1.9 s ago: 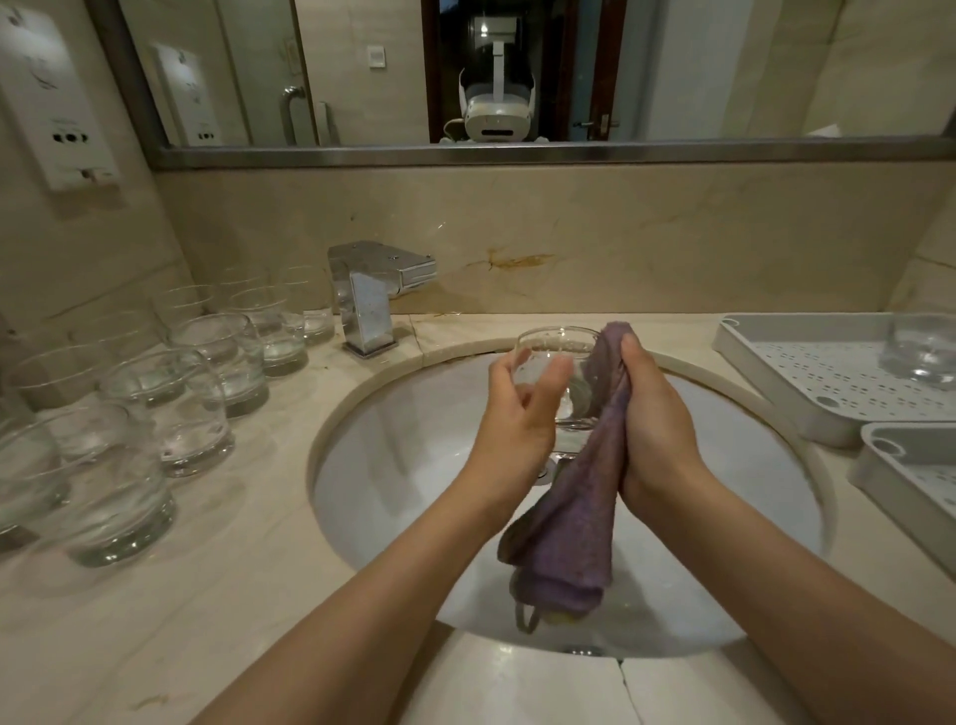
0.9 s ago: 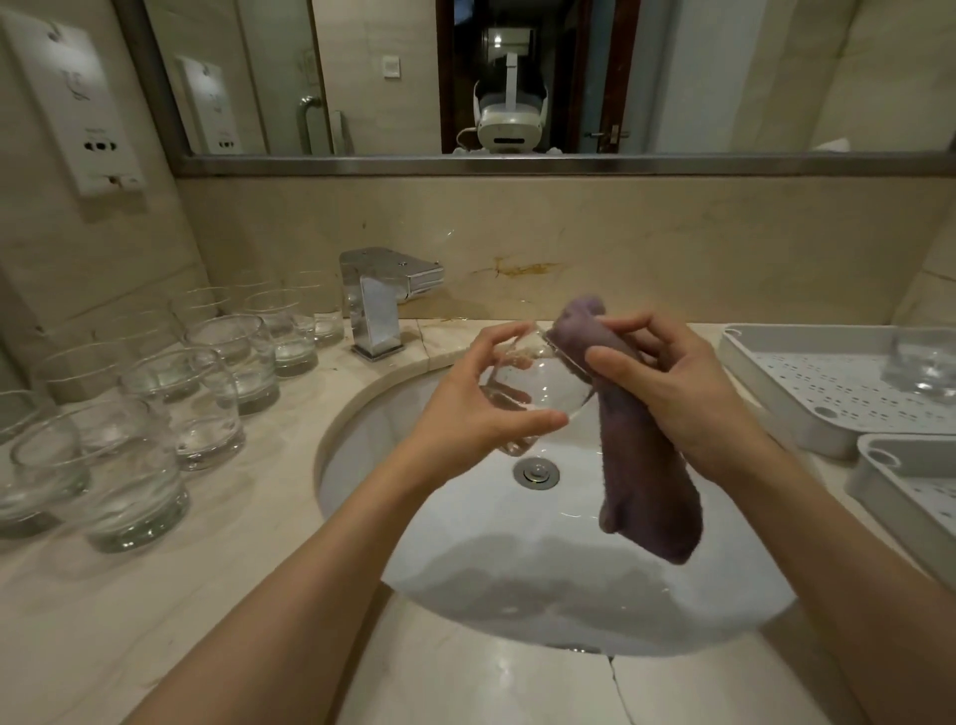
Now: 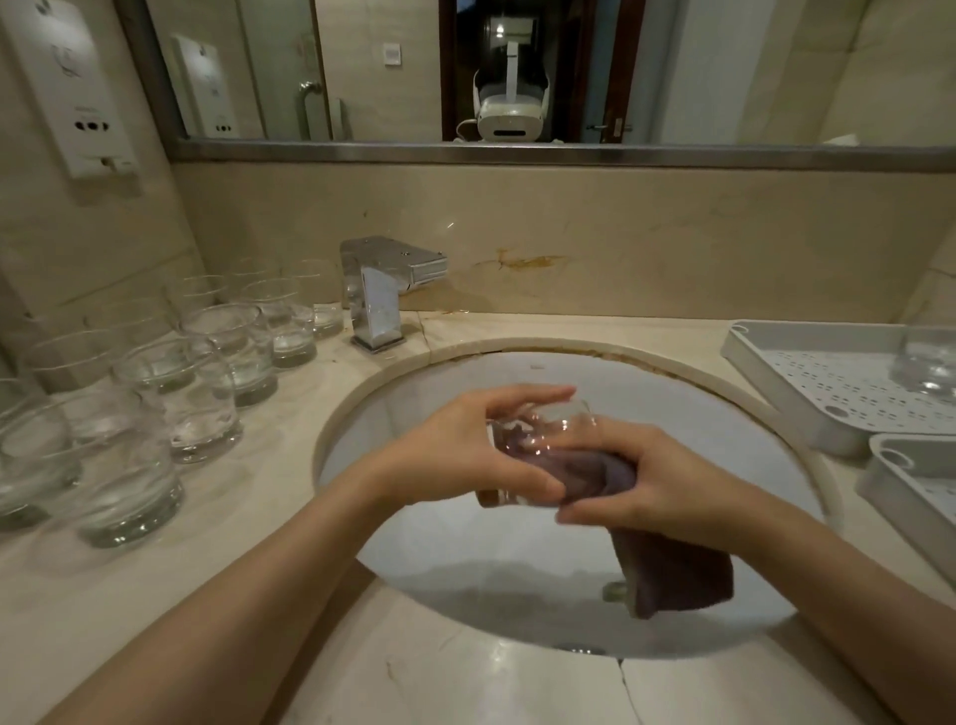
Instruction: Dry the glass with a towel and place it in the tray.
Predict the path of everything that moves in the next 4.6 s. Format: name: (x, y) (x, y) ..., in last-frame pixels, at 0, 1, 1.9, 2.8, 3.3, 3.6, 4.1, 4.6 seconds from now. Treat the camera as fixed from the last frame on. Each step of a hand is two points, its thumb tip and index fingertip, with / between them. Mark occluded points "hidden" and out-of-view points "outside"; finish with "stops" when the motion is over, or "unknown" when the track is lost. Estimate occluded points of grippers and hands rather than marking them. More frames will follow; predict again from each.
purple towel: (642, 531) (637, 538) (632, 528) (633, 530) (624, 532) (620, 529) (628, 552) (594, 476)
left hand: (559, 493)/(578, 384) (536, 500)/(572, 370) (530, 500)/(558, 389) (540, 493)/(571, 377) (533, 493)/(555, 378) (529, 489)/(566, 374) (527, 500)/(569, 381) (543, 489)/(548, 384)
right hand: (550, 518)/(522, 442) (548, 507)/(520, 456) (549, 520)/(529, 437) (549, 504)/(531, 443) (544, 510)/(529, 445) (545, 499)/(532, 439) (555, 512)/(525, 444) (558, 501)/(527, 429)

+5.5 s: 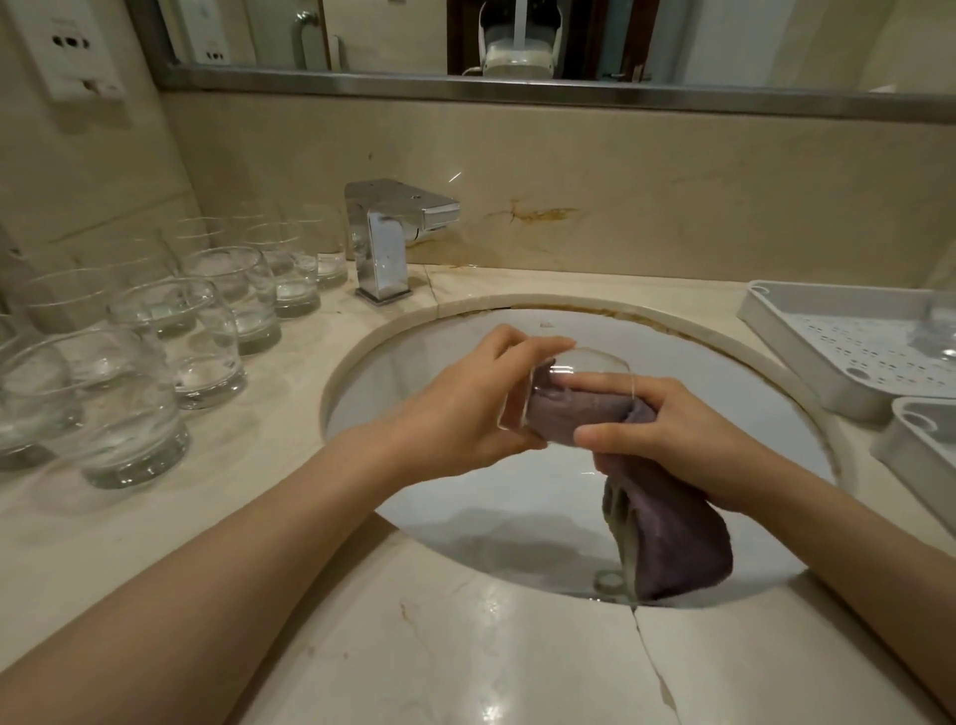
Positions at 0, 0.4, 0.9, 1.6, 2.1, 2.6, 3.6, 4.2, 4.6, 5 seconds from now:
purple towel: (650, 501) (607, 428) (609, 428) (612, 425) (650, 495) (645, 492) (646, 494) (653, 494) (603, 430) (654, 490)
left hand: (547, 438)/(569, 336) (554, 444)/(578, 344) (546, 446)/(577, 341) (544, 441)/(577, 326) (540, 429)/(594, 340) (550, 445)/(589, 331) (541, 437)/(594, 337) (528, 419)/(604, 342) (548, 456)/(581, 341) (534, 424)/(597, 328)
right hand: (585, 439)/(555, 375) (573, 448)/(545, 379) (565, 447)/(541, 390) (567, 442)/(543, 376) (564, 439)/(545, 375) (559, 437)/(546, 380) (559, 447)/(547, 380) (572, 408)/(549, 381) (572, 458)/(545, 378) (575, 425)/(548, 374)

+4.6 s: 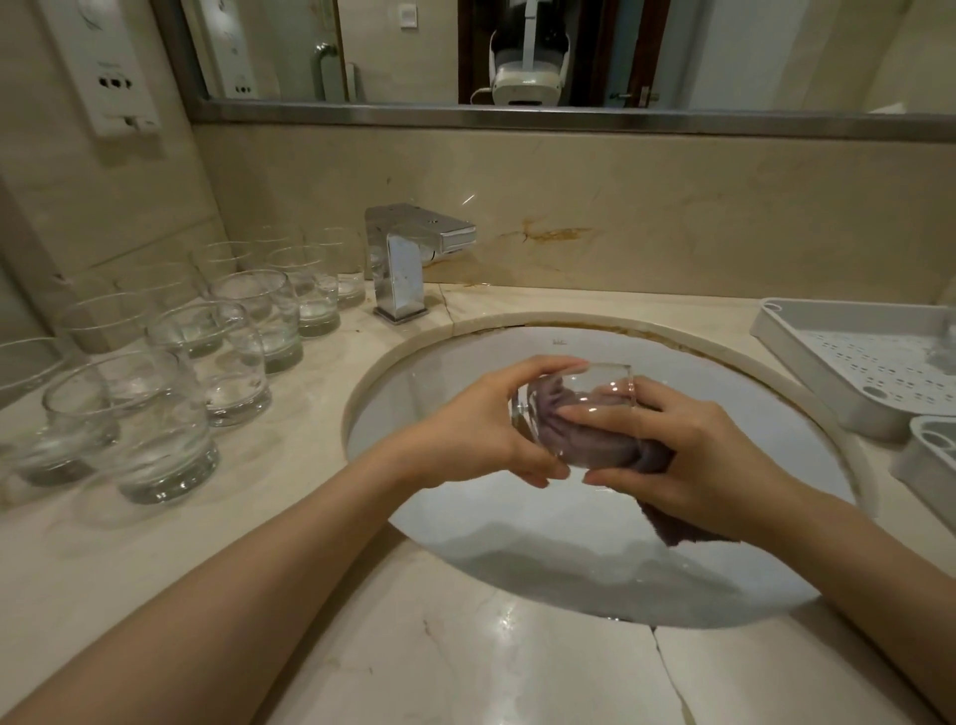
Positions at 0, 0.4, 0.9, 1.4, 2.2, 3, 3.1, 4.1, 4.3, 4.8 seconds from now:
purple towel: (620, 448) (672, 508) (654, 497) (621, 442) (672, 514) (745, 431) (815, 422) outside outside outside
clear glass tumbler: (577, 414) (591, 413) (592, 408) (581, 404) (581, 431) (566, 334) (608, 323) (932, 342) (919, 337) (907, 339)
left hand: (566, 474)/(596, 360) (551, 442)/(612, 349) (570, 453)/(605, 341) (572, 461)/(592, 353) (577, 487)/(596, 367) (594, 389)/(546, 287) (631, 382)/(590, 286) outside/(887, 310) (914, 370)/(845, 292) (830, 319)/(836, 292)
right hand: (590, 476)/(562, 397) (593, 444)/(566, 394) (574, 453)/(567, 394) (591, 467)/(563, 393) (579, 486)/(563, 419) (681, 340)/(686, 291) (719, 335)/(723, 281) outside outside outside

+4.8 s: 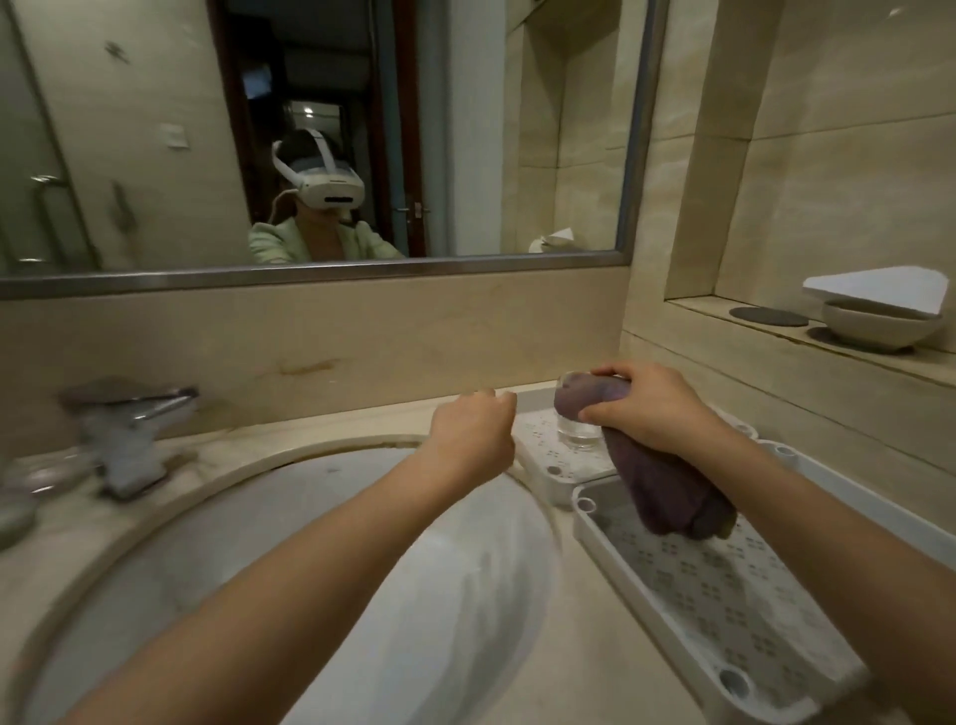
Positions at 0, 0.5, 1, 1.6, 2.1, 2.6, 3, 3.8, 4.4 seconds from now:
purple towel: (650, 466) (246, 664) outside outside (235, 606) (333, 582) (328, 585) (352, 614) (350, 607)
clear glass tumbler: outside outside outside outside (185, 543) (299, 529) (283, 541) (308, 535) (307, 529)
left hand: (502, 426)/(507, 400) (30, 681)/(18, 611) outside outside (168, 467)/(219, 481) (287, 479)/(322, 486) (275, 469)/(304, 484) (328, 484)/(282, 475) (289, 474)/(292, 467)
right hand: (579, 414)/(586, 371) (93, 627)/(103, 522) outside outside (210, 548)/(213, 469) (298, 468)/(320, 425) (300, 464)/(326, 414) (352, 463)/(338, 468) (349, 467)/(336, 469)

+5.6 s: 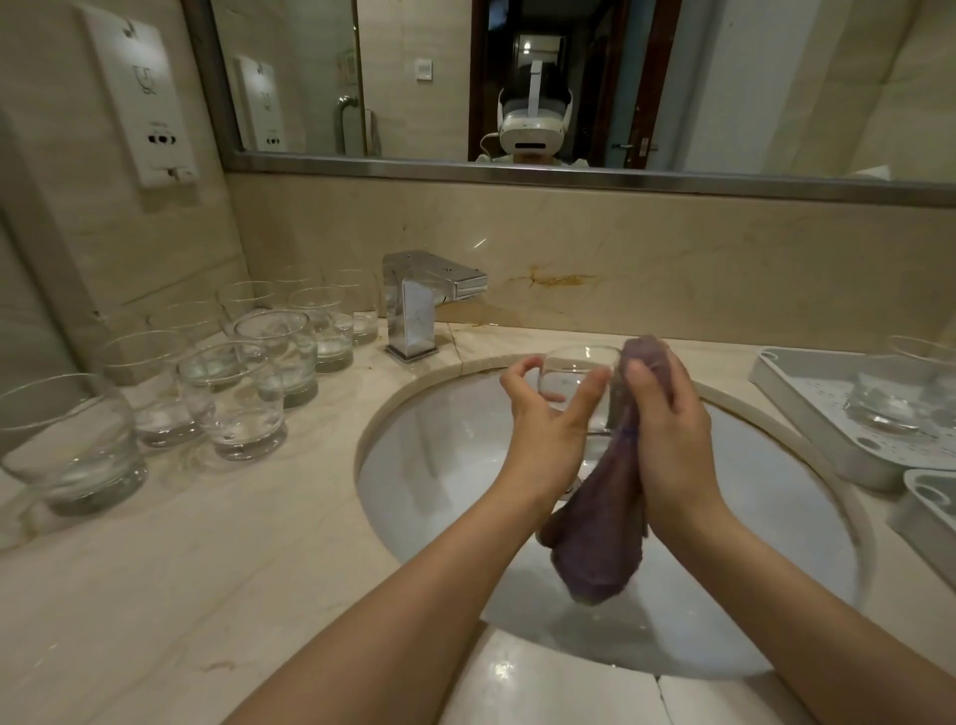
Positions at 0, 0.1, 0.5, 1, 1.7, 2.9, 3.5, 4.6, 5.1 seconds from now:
purple towel: (608, 486) (594, 463) (622, 506) (590, 440) (606, 482) (608, 493) (595, 443) (608, 491) (614, 484)
clear glass tumbler: (578, 404) (560, 394) (605, 410) (546, 399) (574, 399) (586, 408) (554, 396) (579, 401) (575, 393)
left hand: (603, 360)/(549, 349) (559, 349)/(532, 347) (600, 367)/(577, 358) (557, 350)/(545, 372) (581, 358)/(550, 356) (570, 363)/(561, 372) (546, 351)/(535, 356) (605, 360)/(562, 361) (589, 353)/(553, 347)
right hand: (626, 361)/(619, 338) (576, 381)/(603, 325) (651, 368)/(615, 372) (561, 398)/(582, 333) (613, 363)/(623, 328) (637, 363)/(630, 344) (569, 398)/(596, 332) (629, 362)/(632, 331) (624, 358)/(629, 324)

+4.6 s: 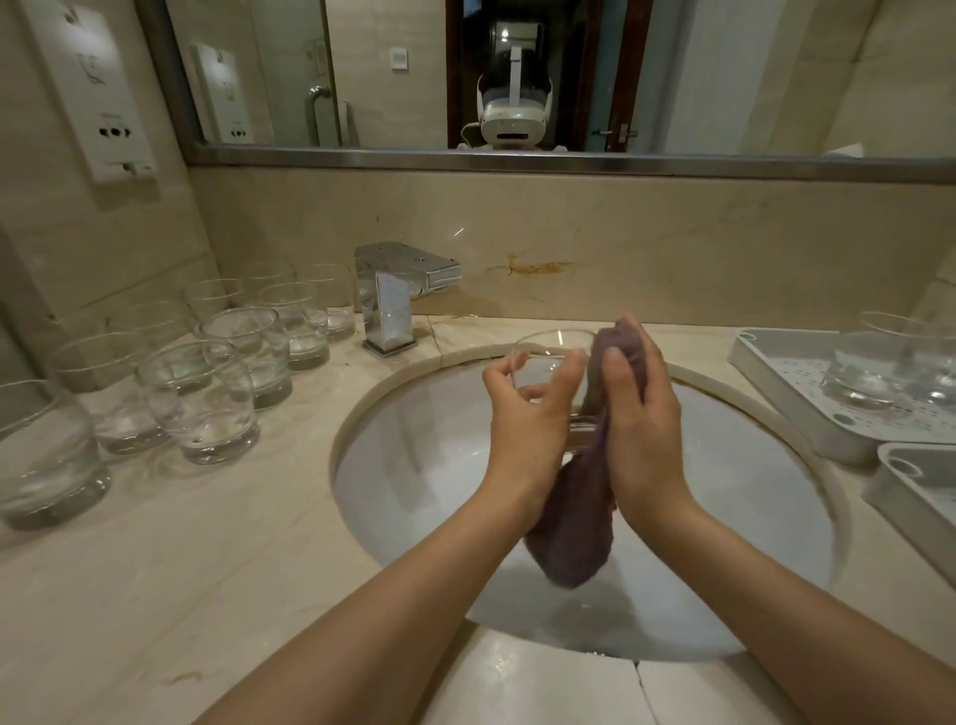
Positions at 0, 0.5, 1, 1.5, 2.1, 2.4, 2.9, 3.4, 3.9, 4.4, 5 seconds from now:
purple towel: (587, 478) (592, 471) (594, 503) (582, 433) (590, 495) (579, 436) (601, 492) (586, 479) (599, 473) (608, 491) (588, 452)
clear glass tumbler: (556, 389) (552, 380) (578, 395) (539, 386) (572, 401) (538, 391) (581, 394) (558, 393) (562, 384) (583, 388) (549, 374)
left hand: (579, 346)/(538, 349) (563, 340)/(528, 335) (602, 346)/(555, 349) (533, 342)/(523, 343) (609, 364)/(538, 338) (532, 347)/(521, 353) (620, 345)/(550, 333) (544, 349)/(539, 353) (586, 350)/(531, 338) (577, 349)/(572, 355) (570, 358)/(536, 351)
right hand: (604, 347)/(606, 315) (598, 343)/(603, 308) (628, 352)/(584, 358) (559, 376)/(584, 314) (631, 343)/(606, 345) (554, 378)/(575, 318) (637, 339)/(610, 342) (601, 346)/(606, 314) (615, 333)/(620, 305) (640, 332)/(603, 343) (579, 362)/(621, 286)

